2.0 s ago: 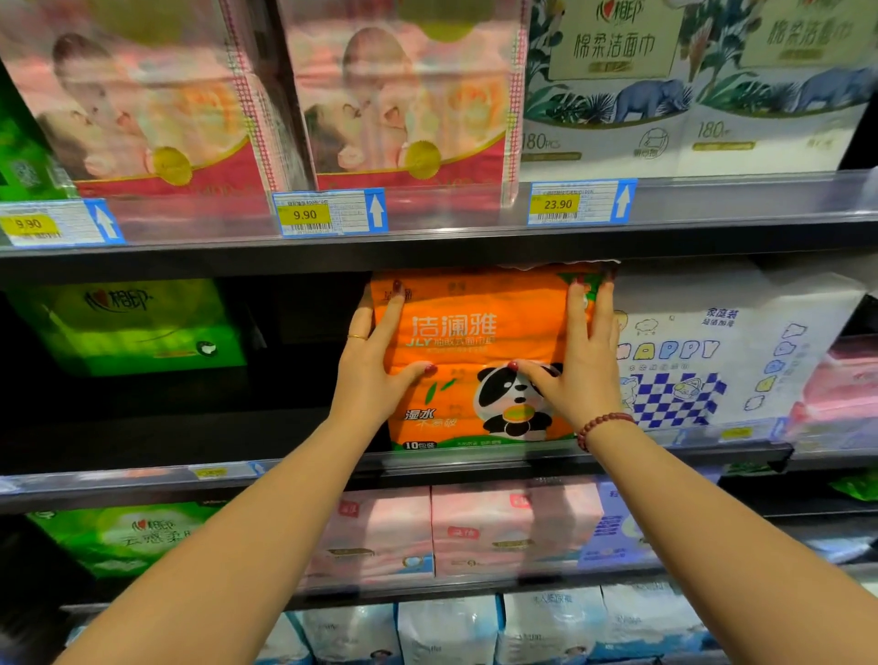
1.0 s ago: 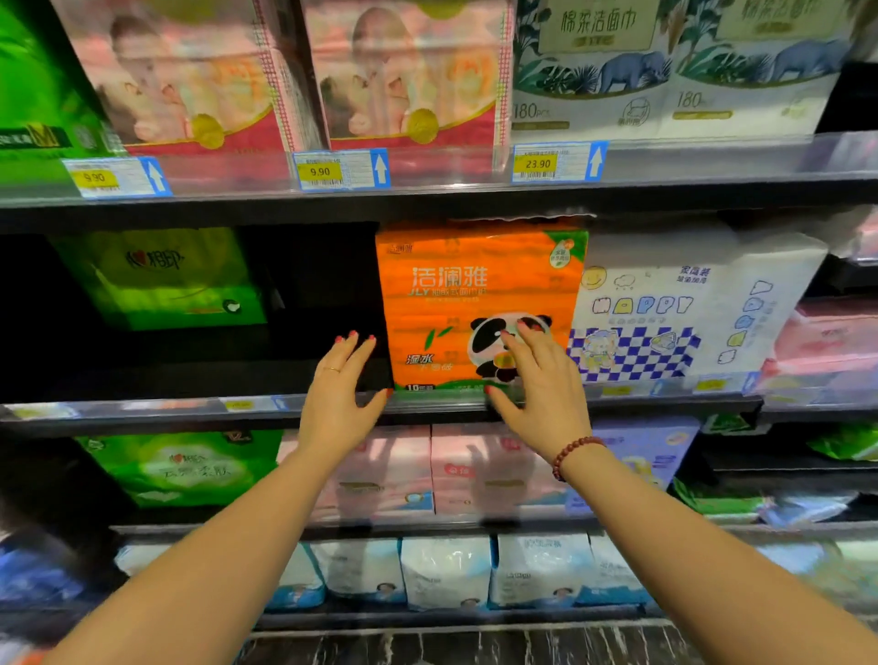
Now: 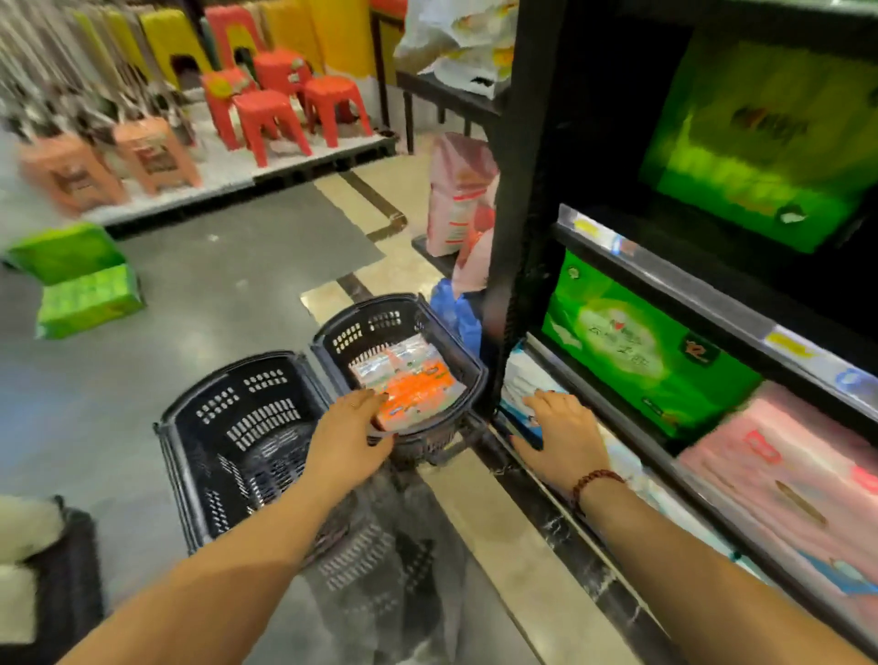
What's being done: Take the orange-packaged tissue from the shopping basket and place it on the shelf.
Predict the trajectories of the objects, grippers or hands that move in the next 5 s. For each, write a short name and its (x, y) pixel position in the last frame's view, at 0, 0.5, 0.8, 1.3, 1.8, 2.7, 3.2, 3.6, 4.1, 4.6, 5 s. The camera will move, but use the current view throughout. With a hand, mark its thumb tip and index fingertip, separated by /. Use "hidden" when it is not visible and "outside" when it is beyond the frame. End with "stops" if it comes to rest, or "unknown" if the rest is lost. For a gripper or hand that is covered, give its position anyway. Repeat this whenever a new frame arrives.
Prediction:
orange panda tissue pack: (420, 403) (420, 403) (420, 403) (421, 397) (425, 413) (404, 324) (478, 226) (690, 240) outside outside outside
left hand: (392, 435)/(384, 395) (358, 381)/(342, 356) (376, 366)/(356, 357) (400, 393)/(382, 394) (399, 405)/(379, 419) (377, 316)/(364, 324) (446, 201)/(429, 204) (587, 253)/(583, 242) outside outside outside
right hand: (508, 434)/(521, 399) (437, 364)/(441, 338) (434, 346)/(437, 332) (433, 384)/(444, 377) (426, 391)/(450, 385) (429, 309)/(450, 311) (523, 235)/(549, 245) (788, 246)/(852, 239) outside outside outside

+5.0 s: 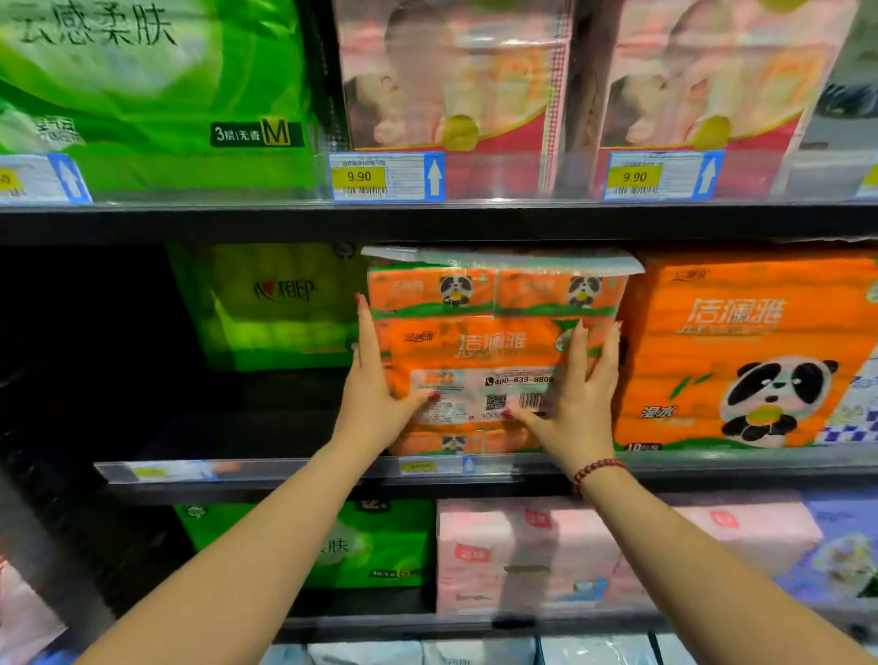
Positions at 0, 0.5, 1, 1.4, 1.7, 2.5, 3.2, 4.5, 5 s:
orange panda tissue pack: (491, 354) (487, 338) (479, 310) (478, 306) (478, 308) (470, 296) stops
left hand: (439, 384)/(361, 295) (434, 402)/(413, 315) (432, 360)/(421, 287) (430, 356)/(422, 284) (422, 359)/(426, 292) outside/(82, 624) outside outside outside
right hand: (509, 406)/(585, 316) (507, 400)/(547, 323) (505, 364)/(535, 287) (504, 360)/(533, 288) (512, 353)/(532, 287) (294, 547)/(301, 483) outside outside outside

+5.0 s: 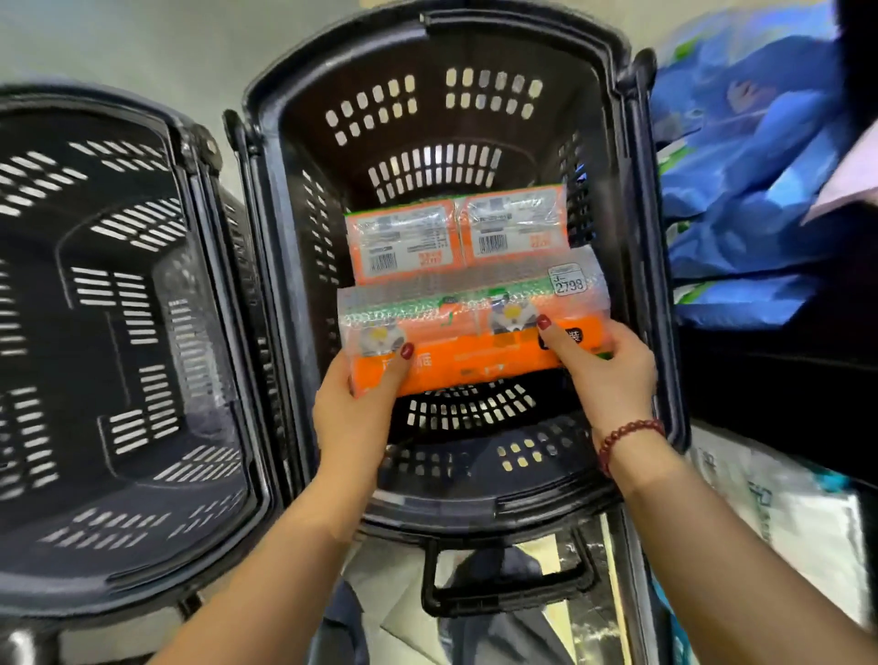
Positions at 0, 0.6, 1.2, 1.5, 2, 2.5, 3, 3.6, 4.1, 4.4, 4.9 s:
orange panda tissue pack: (475, 329) (616, 594) hidden hidden hidden hidden hidden hidden hidden hidden hidden

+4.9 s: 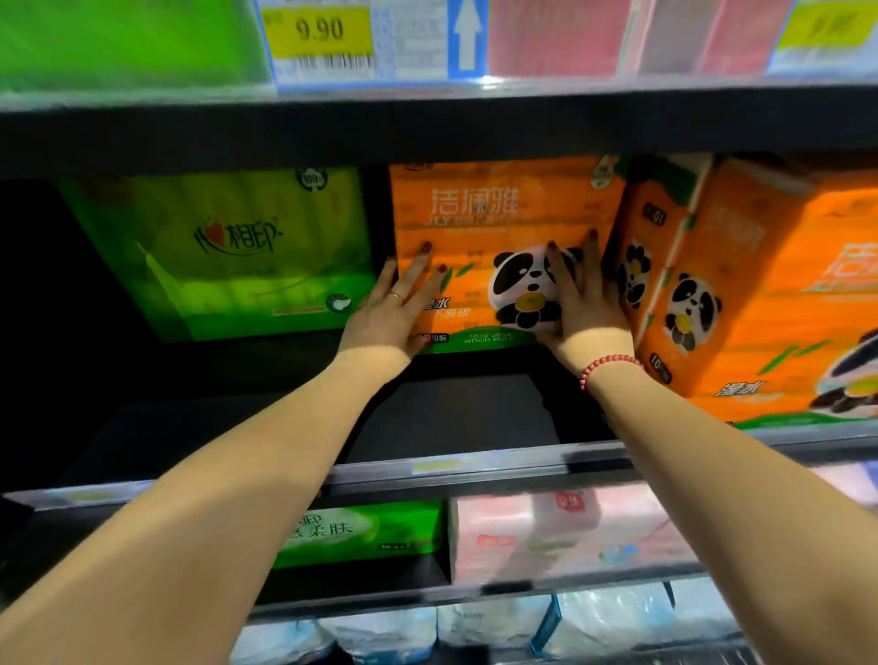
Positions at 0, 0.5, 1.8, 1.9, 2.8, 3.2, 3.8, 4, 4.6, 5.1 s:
left hand: (423, 337)/(437, 267) (298, 473)/(280, 408) outside outside outside outside outside outside unknown
right hand: (540, 329)/(552, 248) (462, 434)/(466, 370) outside outside outside outside outside outside outside unknown

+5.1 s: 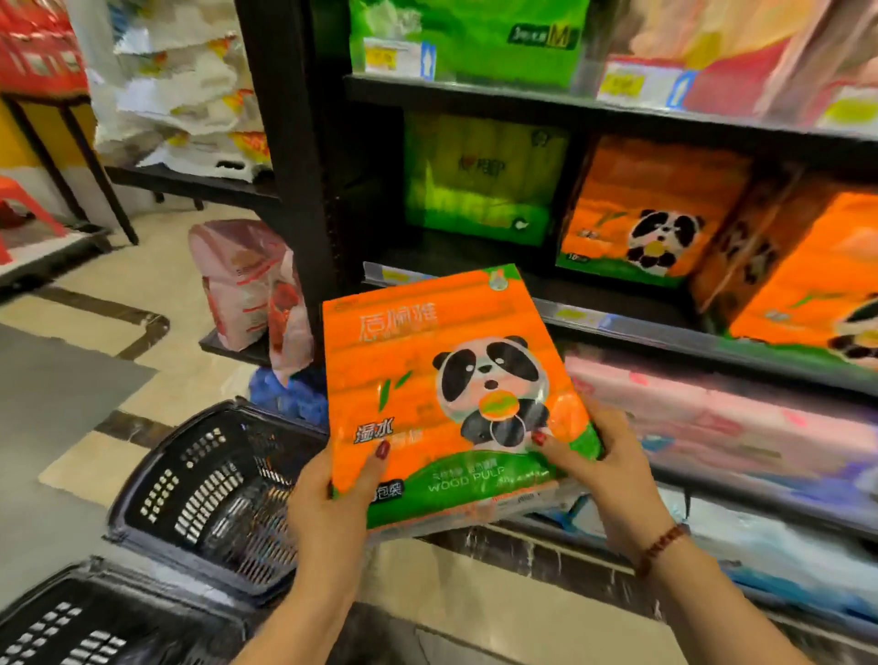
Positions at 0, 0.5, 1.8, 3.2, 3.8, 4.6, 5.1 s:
orange panda tissue pack: (450, 398) (655, 377) (691, 201) (646, 249) (646, 248) (644, 248) (641, 232)
left hand: (378, 448)/(375, 440) (612, 471)/(580, 408) (604, 221)/(607, 223) (583, 280)/(595, 216) (584, 278)/(596, 214) (585, 273)/(607, 211) (586, 279)/(592, 236)
right hand: (538, 447)/(556, 400) (803, 457)/(803, 411) (714, 273)/(772, 256) (656, 294)/(712, 237) (655, 297)/(687, 268) (656, 288)/(690, 258) (676, 291)/(704, 249)

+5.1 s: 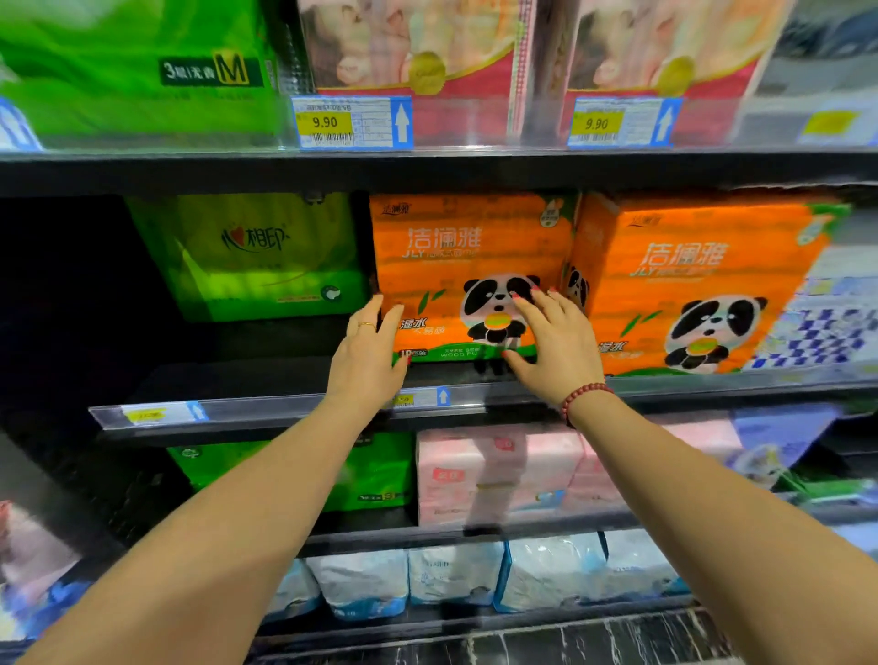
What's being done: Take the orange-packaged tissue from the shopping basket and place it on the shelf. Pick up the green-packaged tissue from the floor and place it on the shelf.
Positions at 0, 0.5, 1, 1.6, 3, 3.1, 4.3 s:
left hand: (402, 355)/(395, 302) (259, 600)/(245, 528) outside (18, 602)/outside unknown
right hand: (502, 347)/(517, 292) (410, 542)/(417, 465) (182, 591)/(182, 518) (130, 519)/(117, 475) unknown

